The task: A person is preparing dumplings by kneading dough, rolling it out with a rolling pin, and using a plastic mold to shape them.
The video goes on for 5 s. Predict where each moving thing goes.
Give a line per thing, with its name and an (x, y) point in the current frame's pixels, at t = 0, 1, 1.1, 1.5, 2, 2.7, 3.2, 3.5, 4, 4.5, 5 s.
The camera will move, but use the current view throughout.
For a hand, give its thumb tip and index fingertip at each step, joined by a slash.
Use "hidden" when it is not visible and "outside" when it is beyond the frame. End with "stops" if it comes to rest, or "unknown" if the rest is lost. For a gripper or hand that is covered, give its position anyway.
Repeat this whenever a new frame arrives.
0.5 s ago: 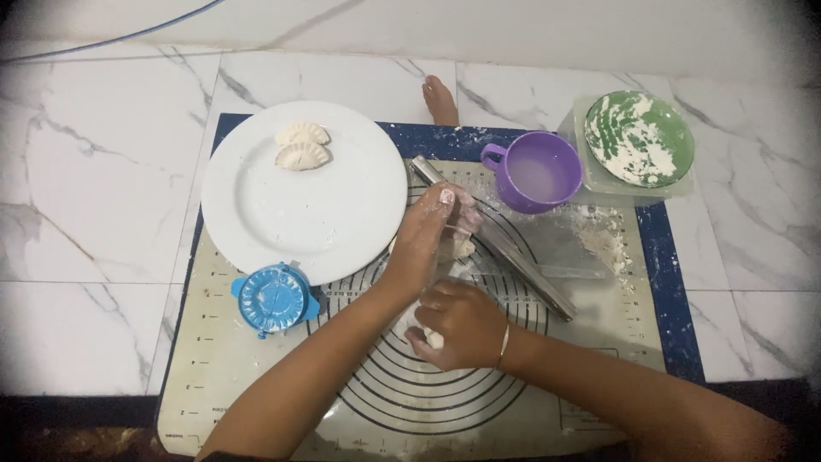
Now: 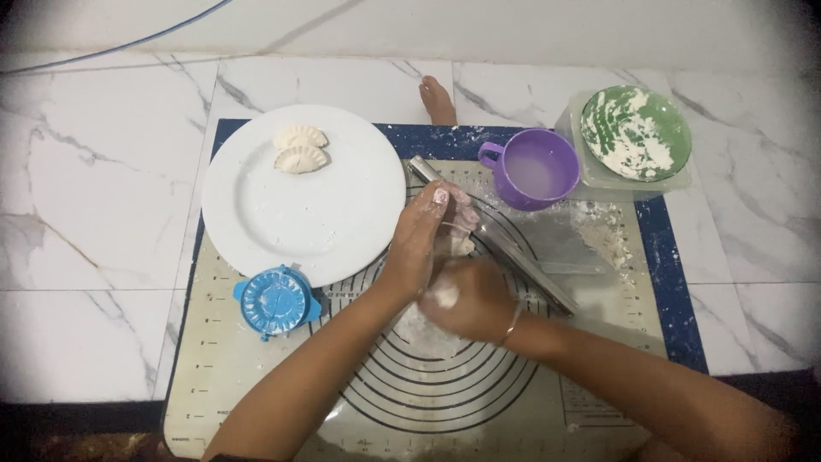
lump of white dough: (445, 296) (451, 249) (448, 259) (452, 269) (454, 260) (458, 259) (476, 253) (478, 253) (489, 256) (490, 252) (483, 250)
left hand: (443, 191)/(473, 206) (440, 207)/(476, 228) (426, 198)/(458, 251) (456, 220)/(465, 251) (439, 217)/(458, 246) (459, 238)/(468, 255) (472, 236)/(482, 245) (487, 256)/(493, 251) (482, 263)/(488, 254) (491, 246)/(485, 237) (469, 233)/(480, 224)
right hand: (418, 291)/(437, 299) (552, 233)/(520, 208) (551, 233)/(520, 214) (542, 245)/(510, 234) (514, 319)/(503, 328) (480, 319)/(453, 248) (517, 258)/(490, 209) (477, 292)/(473, 221) (532, 243)/(514, 187) (520, 247)/(533, 180) (498, 244)/(517, 196)

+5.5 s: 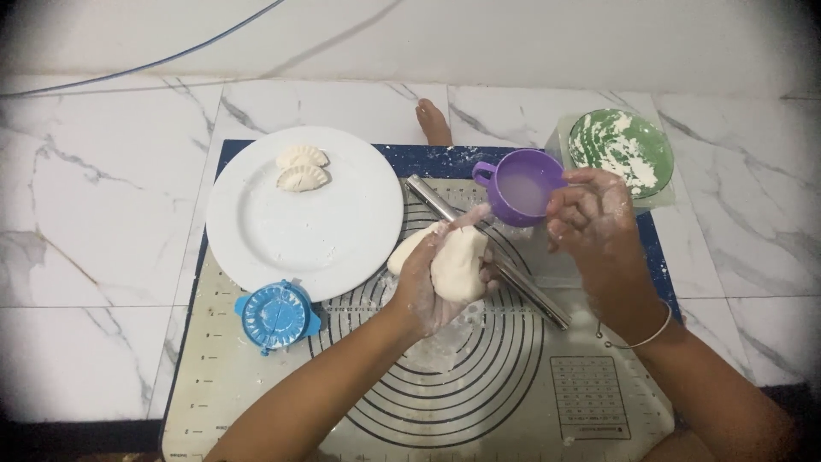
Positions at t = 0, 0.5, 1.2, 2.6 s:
lump of white dough: (459, 264) (463, 278) (452, 265) (474, 290)
left hand: (442, 222)/(486, 206) (478, 248)/(478, 259) (445, 224)/(451, 238) (499, 281)/(496, 292)
right hand: (551, 222)/(571, 170) (535, 235)/(530, 205) (529, 239)/(515, 219) (532, 272)/(472, 263)

